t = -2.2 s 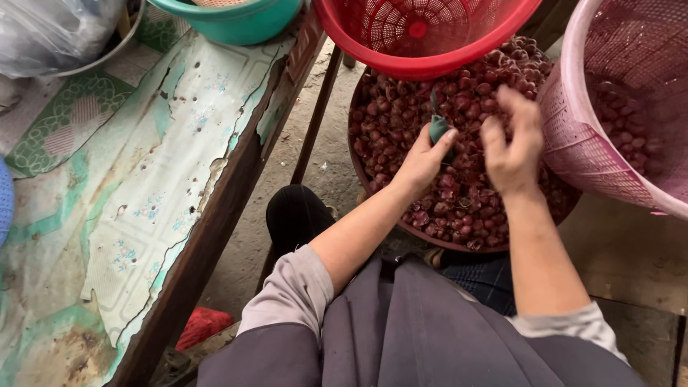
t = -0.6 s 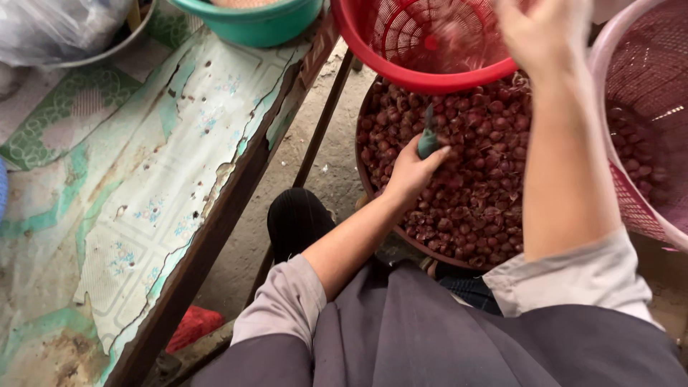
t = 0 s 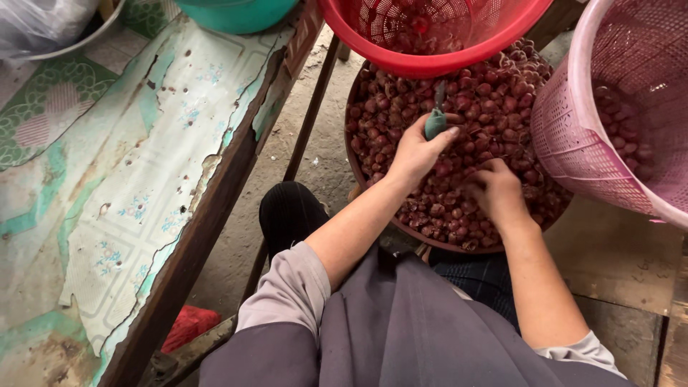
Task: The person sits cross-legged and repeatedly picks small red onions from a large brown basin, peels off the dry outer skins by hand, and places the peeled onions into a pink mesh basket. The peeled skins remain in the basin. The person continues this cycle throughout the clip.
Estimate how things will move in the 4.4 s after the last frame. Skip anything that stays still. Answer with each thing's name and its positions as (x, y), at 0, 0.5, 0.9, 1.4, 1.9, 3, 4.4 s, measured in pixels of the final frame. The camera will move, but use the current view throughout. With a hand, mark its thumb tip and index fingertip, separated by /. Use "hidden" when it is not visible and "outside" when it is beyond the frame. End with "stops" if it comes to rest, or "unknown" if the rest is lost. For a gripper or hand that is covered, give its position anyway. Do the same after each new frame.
small knife with teal handle: (436, 120) (415, 120) (402, 128) (477, 128) (476, 163) (469, 171) (467, 175)
handful of dry onion skins: hidden (435, 159) (485, 14) hidden hidden hidden hidden
left hand: (454, 132)/(453, 120) (431, 130)/(429, 120) (409, 130)/(402, 120) (465, 156)/(459, 133) (432, 157)/(436, 143) (444, 174)/(446, 149) (446, 156)/(445, 142)
right hand: (468, 188)/(471, 172) (436, 156)/(418, 150) (497, 13)/(484, 6) (461, 123)/(464, 114) (455, 159)/(457, 147) (451, 170)/(451, 159) (470, 156)/(465, 139)

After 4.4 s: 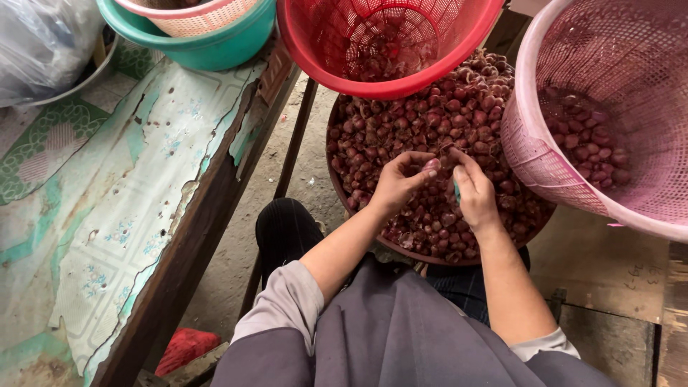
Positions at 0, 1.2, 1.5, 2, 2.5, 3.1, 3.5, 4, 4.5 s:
small knife with teal handle: (456, 188) hidden hidden (564, 181) (475, 166) hidden hidden hidden (619, 158)
small red onion: (432, 166) (430, 169) (430, 177) (551, 152) hidden hidden hidden hidden hidden
small red onion: hidden hidden hidden hidden hidden (437, 151) (433, 159) (432, 161) (615, 124)
left hand: (433, 171)/(432, 157) (424, 168)/(426, 163) (422, 176)/(423, 174) (437, 144)/(433, 133) (440, 129)/(439, 121) (433, 153)/(430, 148) (434, 161)/(428, 156) (426, 162)/(426, 157) (424, 144)/(424, 135)
right hand: (457, 169)/(451, 153) (445, 181)/(439, 167) (441, 177)/(440, 164) (527, 144)/(554, 146) (451, 160)/(463, 141) (452, 162)/(452, 144) (442, 166)/(438, 159) (443, 166)/(449, 149) (556, 144)/(595, 148)

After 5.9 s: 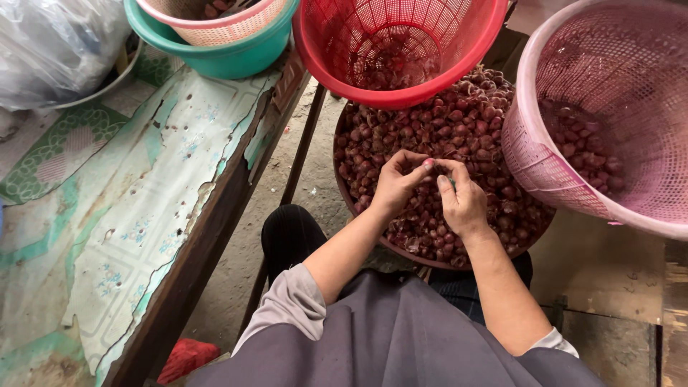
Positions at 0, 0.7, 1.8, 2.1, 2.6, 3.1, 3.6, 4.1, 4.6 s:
small knife with teal handle: hidden hidden (453, 189) (593, 154) (449, 188) (446, 182) (459, 175) (445, 189) (451, 186)
small red onion: (429, 163) (426, 171) (433, 178) (606, 125) hidden hidden hidden hidden hidden
left hand: (428, 163)/(426, 158) (425, 173)/(422, 169) (407, 161)/(404, 156) (397, 181)/(404, 172) (410, 186)/(413, 179) (436, 171)/(430, 172) (431, 176)/(433, 174) (424, 177)/(424, 177) (429, 185)/(426, 176)
right hand: (441, 177)/(441, 160) (434, 173)/(435, 171) (432, 179)/(438, 168) (534, 135)/(582, 114) (434, 187)/(440, 170) (431, 182)/(436, 169) (442, 173)/(445, 167) (427, 185)/(433, 180) (432, 183)/(438, 176)

